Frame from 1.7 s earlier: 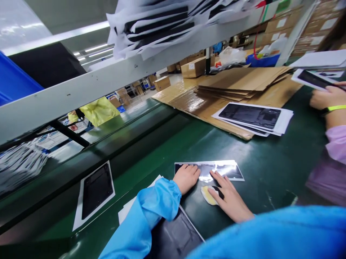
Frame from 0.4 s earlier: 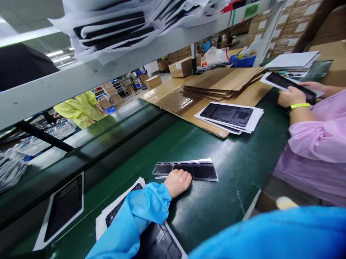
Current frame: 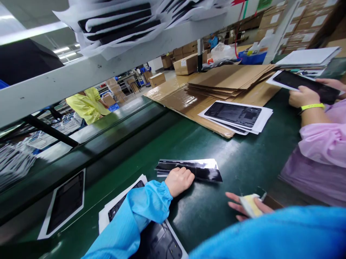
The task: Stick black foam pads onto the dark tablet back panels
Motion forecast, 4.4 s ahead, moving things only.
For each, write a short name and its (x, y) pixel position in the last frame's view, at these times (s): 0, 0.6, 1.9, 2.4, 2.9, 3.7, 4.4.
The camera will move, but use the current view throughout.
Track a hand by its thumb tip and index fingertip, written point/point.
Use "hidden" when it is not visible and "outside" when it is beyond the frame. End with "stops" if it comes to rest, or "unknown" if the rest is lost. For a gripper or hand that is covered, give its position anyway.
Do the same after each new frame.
yellow and white wiping pad: hidden hidden (206, 192) (181, 183) (159, 176) (140, 190) (139, 191)
clear backing strip with black pads: (190, 172) (194, 177) (182, 173) (170, 169) stops
black foam pad: hidden (179, 169) (162, 189) (127, 202) stops
left hand: (190, 175)/(188, 179) (189, 179)/(191, 182) (149, 188)/(153, 189) (114, 205)/(118, 203) (117, 205)/(122, 200) (120, 204)/(125, 201) (120, 204)/(125, 200)

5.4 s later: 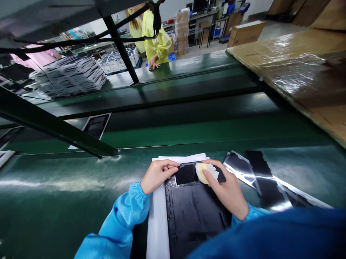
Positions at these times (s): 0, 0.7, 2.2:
left hand: (177, 169)/(179, 166) (177, 170)/(180, 166) (180, 187)/(183, 176)

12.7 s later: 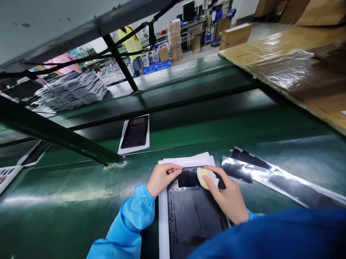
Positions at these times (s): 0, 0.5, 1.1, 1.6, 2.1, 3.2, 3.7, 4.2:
yellow and white wiping pad: (207, 178) (206, 179) (205, 179) (205, 179) (205, 179) (205, 179) (200, 176) (201, 178)
left hand: (179, 171)/(182, 170) (179, 171)/(182, 170) (179, 171)/(182, 170) (179, 174)/(183, 170) (180, 173)/(185, 170) (177, 183)/(186, 179) (179, 196)/(186, 188) (182, 192)/(186, 184)
right hand: (206, 177)/(204, 170) (205, 177)/(204, 171) (205, 177)/(203, 171) (205, 177)/(203, 171) (204, 177)/(202, 172) (204, 176)/(202, 171) (197, 173)/(195, 169) (202, 175)/(199, 169)

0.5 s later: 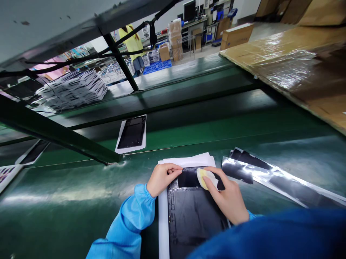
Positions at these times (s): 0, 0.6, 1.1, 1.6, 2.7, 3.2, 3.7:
left hand: (179, 171)/(182, 170) (179, 171)/(183, 170) (179, 174)/(183, 171) (180, 173)/(185, 170) (177, 183)/(186, 179) (179, 196)/(186, 188) (182, 192)/(186, 184)
right hand: (205, 177)/(204, 171) (205, 177)/(203, 171) (205, 177)/(203, 172) (205, 177)/(202, 172) (205, 177)/(202, 171) (197, 174)/(195, 169) (202, 176)/(199, 170)

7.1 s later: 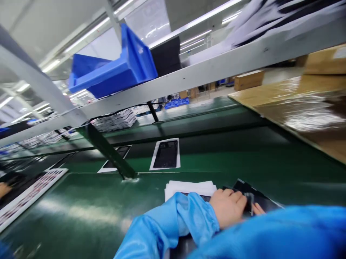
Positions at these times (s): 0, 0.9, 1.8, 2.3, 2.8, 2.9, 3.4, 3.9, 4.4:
yellow and white wiping pad: hidden hidden hidden (236, 209) (214, 209) stops
black foam pad: hidden hidden (202, 210) (196, 199) (195, 203) stops

